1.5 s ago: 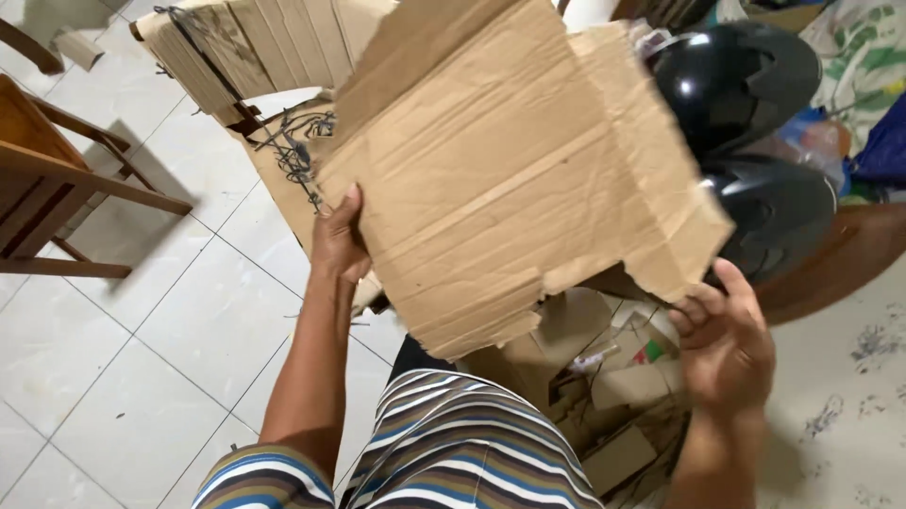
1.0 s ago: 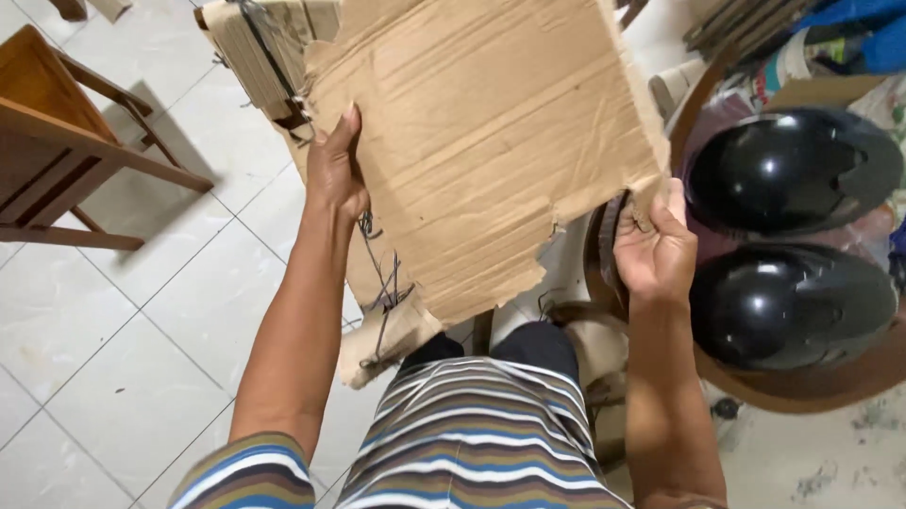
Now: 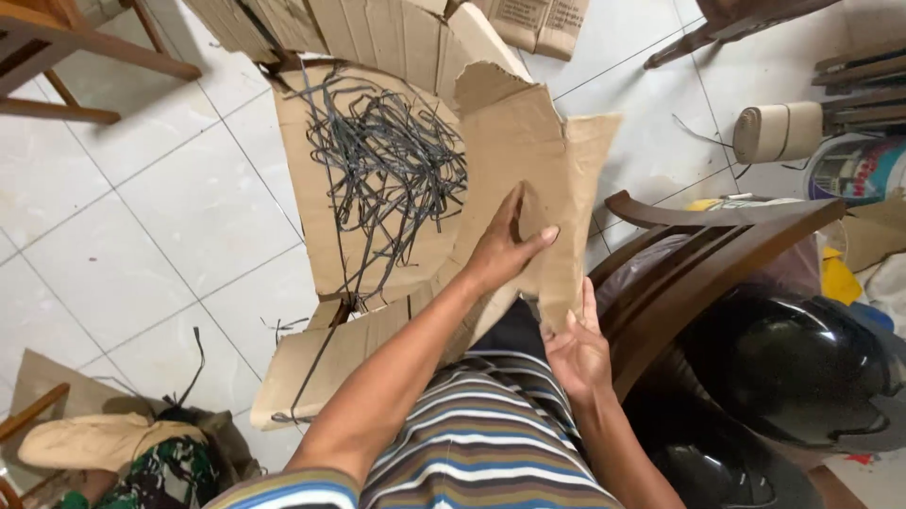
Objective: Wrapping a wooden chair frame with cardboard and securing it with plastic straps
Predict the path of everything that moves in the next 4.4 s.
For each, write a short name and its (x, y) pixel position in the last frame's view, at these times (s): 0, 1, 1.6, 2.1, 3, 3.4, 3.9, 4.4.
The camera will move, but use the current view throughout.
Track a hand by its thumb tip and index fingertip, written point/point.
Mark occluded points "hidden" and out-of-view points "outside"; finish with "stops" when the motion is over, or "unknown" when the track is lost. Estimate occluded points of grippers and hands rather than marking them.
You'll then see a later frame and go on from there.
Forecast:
torn brown cardboard sheet: (521, 198) (556, 258) (582, 269) (586, 262) (563, 263) (561, 257) (543, 266) (507, 247)
left hand: (560, 229)/(523, 185) (487, 230)/(491, 232) (510, 230)/(508, 226) (502, 234)/(511, 247) (566, 252)/(521, 203) (571, 245)/(518, 192) (589, 246)/(528, 205) (591, 255)/(522, 199)
right hand: (566, 313)/(584, 276) (584, 398)/(606, 345) (585, 397)/(599, 347) (581, 385)/(590, 346) (614, 365)/(702, 354) (575, 334)/(631, 254) (629, 280)/(647, 214) (538, 156)/(542, 175)

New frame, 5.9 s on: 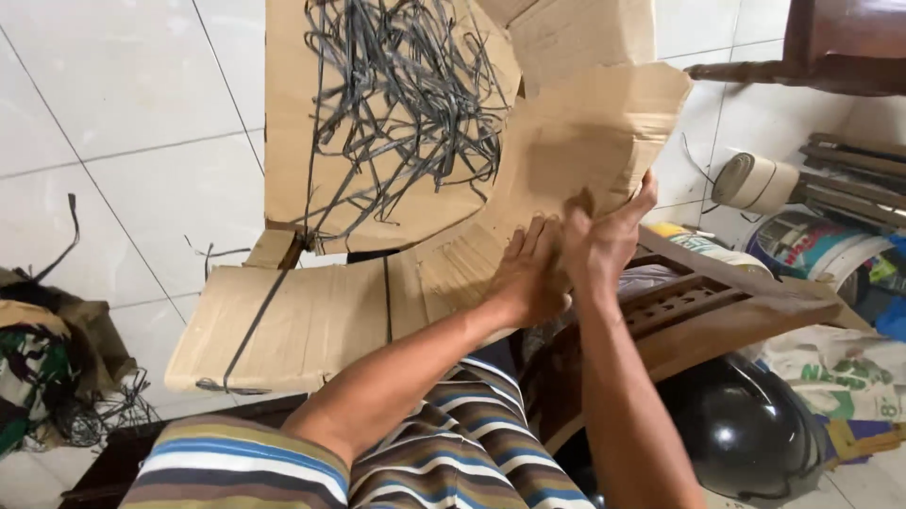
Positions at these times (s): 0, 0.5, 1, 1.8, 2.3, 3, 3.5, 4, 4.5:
torn brown cardboard sheet: (552, 191) (583, 188) (575, 192) (543, 168) (557, 182) (550, 178) (563, 159) (537, 180) (545, 179)
left hand: (576, 290)/(566, 220) (558, 175)/(534, 170) (526, 188)/(509, 206) (535, 308)/(519, 227) (544, 301)/(526, 231) (551, 279)/(539, 231) (554, 270)/(541, 217) (541, 277)/(531, 228) (538, 285)/(530, 232)
right hand: (573, 188)/(646, 162) (593, 208)/(649, 180) (587, 195)/(622, 183) (586, 167)/(629, 159) (630, 125)/(654, 125) (573, 179)/(637, 159) (586, 184)/(627, 183) (623, 90)/(640, 105) (588, 163)/(638, 132)

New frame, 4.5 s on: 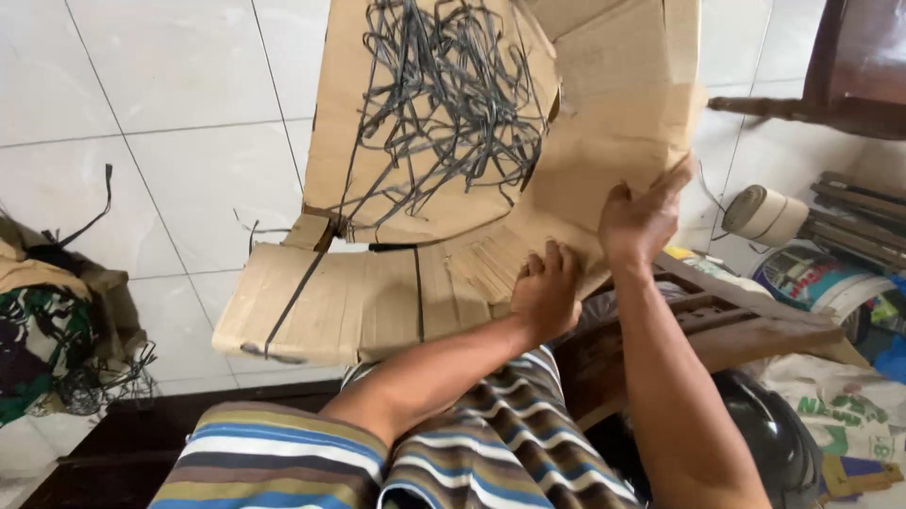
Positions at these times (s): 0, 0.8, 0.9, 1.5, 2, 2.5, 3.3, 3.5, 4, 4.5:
torn brown cardboard sheet: (580, 198) (581, 194) (581, 193) (587, 205) (589, 212) (597, 216) (605, 200) (599, 197) (602, 196) (617, 188)
black plastic strap: hidden (466, 157) (462, 152) (319, 58) (322, 203) (336, 206) (543, 222) (540, 216) (534, 205) (543, 214)
left hand: (567, 295)/(563, 245) (470, 161)/(465, 171) (462, 158)/(459, 163) (281, 69)/(292, 88) (279, 236)/(290, 229) (311, 225)/(314, 190) (556, 254)/(555, 236) (559, 227)/(544, 223) (556, 200)/(536, 216) (567, 205)/(546, 219)
right hand: (621, 186)/(670, 161) (613, 187)/(691, 149) (613, 185)/(690, 148) (641, 194)/(713, 158) (643, 199)/(711, 163) (649, 195)/(719, 162) (638, 200)/(709, 169) (634, 193)/(706, 154) (647, 193)/(721, 154) (724, 217)/(741, 191)

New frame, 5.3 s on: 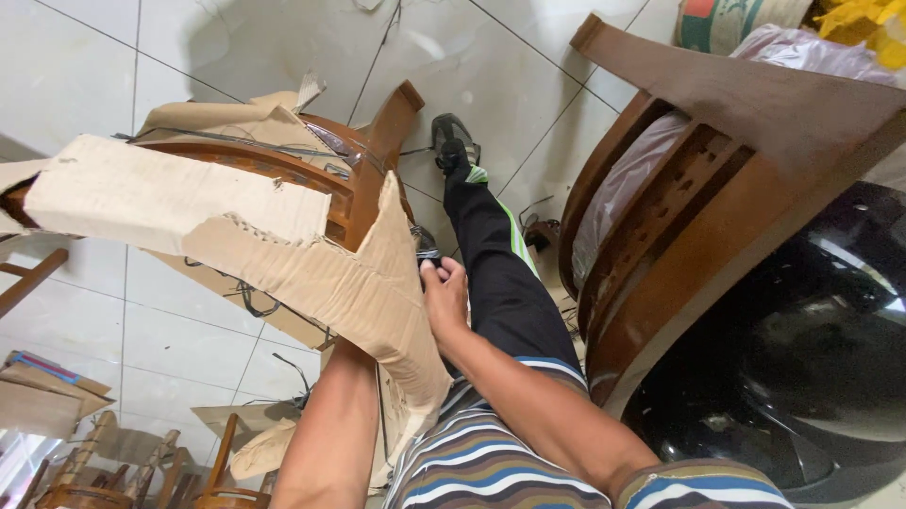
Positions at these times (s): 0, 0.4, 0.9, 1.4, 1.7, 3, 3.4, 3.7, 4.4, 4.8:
torn brown cardboard sheet: (371, 290) (380, 299) (410, 267) (394, 235) (375, 253) (344, 262) (344, 261) (331, 270) (358, 245) (339, 276)
black plastic strap: (429, 256) (441, 226) (459, 268) (435, 245) (418, 281) (416, 295) (416, 303) (403, 315) (413, 293) (411, 300)
left hand: (394, 252)/(400, 260) (375, 261)/(382, 269) (386, 234)/(391, 243) (399, 260)/(404, 266) (407, 305)/(402, 289) (412, 314)/(374, 289) (386, 297)/(401, 297) (380, 298)/(395, 305) (428, 284)/(435, 285) (381, 305)/(392, 313)
right hand: (422, 265)/(442, 262) (440, 221)/(434, 225) (415, 332)/(452, 261) (407, 286)/(427, 242) (409, 296)/(408, 270) (432, 287)/(429, 284) (410, 294)/(408, 283) (417, 297)/(428, 322) (395, 341)/(388, 289) (440, 292)/(450, 301)

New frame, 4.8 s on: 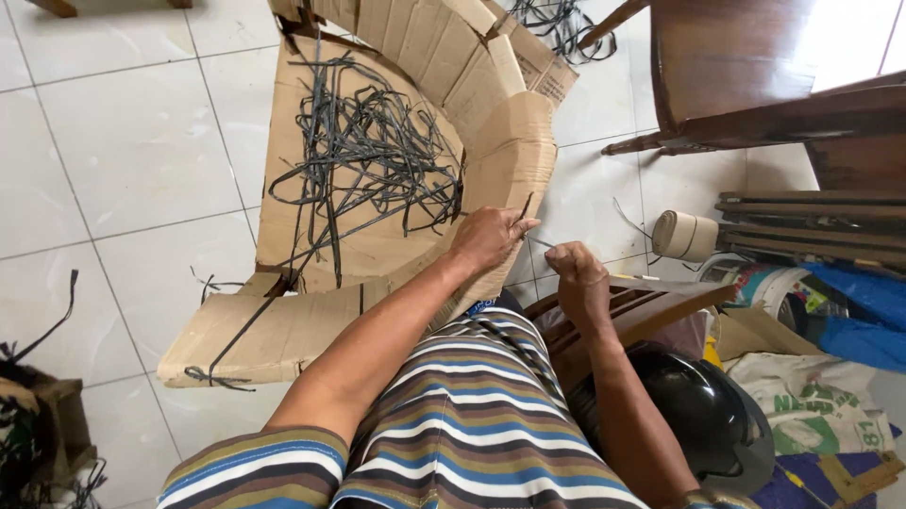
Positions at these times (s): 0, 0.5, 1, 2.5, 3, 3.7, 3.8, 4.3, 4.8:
black plastic strap: (535, 238) (525, 236) (515, 226) (508, 230) (524, 224) (517, 218) (511, 224) (513, 236) (496, 225)
left hand: (532, 220)/(510, 239) (526, 228)/(506, 254) (526, 212)/(504, 240) (502, 247)/(497, 249) (502, 197)/(497, 219) (496, 228)/(503, 224) (499, 230)/(500, 227) (510, 244)/(488, 257) (479, 240)/(470, 252)
right hand: (555, 247)/(550, 259) (548, 248)/(548, 216) (506, 246)/(515, 234) (519, 241)/(514, 245) (577, 202)/(563, 217) (522, 208)/(529, 217) (513, 218)/(524, 222) (508, 239)/(519, 226) (513, 241)/(519, 229)

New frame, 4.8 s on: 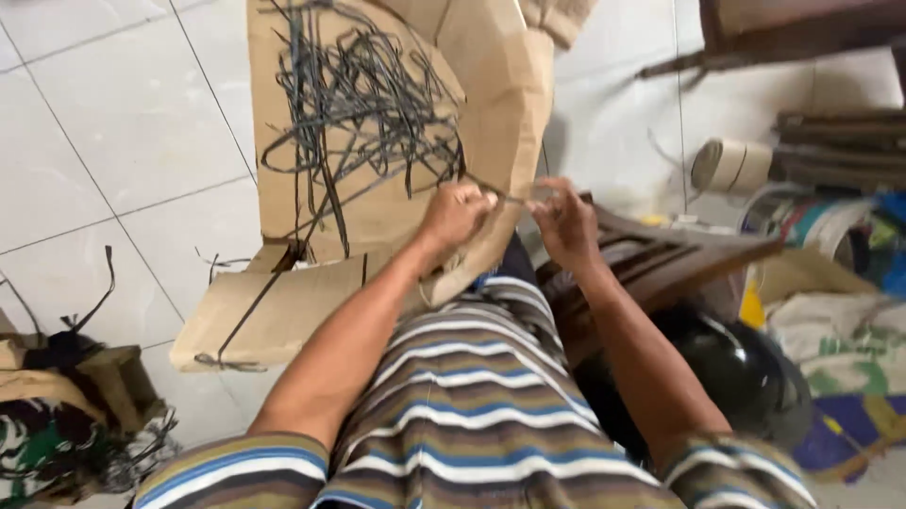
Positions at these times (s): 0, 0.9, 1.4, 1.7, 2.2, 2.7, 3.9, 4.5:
black plastic strap: (510, 197) (495, 189) (521, 190) (540, 181) (534, 184) (526, 177) (526, 194) (532, 187)
left hand: (492, 213)/(483, 228) (485, 196)/(484, 190) (517, 193)/(508, 203) (522, 194)/(513, 198) (527, 193)/(523, 196) (522, 183)/(522, 184) (522, 197)/(520, 191) (526, 204)/(532, 189)
right hand: (529, 213)/(535, 199) (528, 218)/(510, 196) (533, 209)/(525, 192) (541, 210)/(543, 215) (578, 159)/(603, 131) (525, 194)/(530, 179) (528, 206)/(526, 200) (535, 198)/(533, 197)

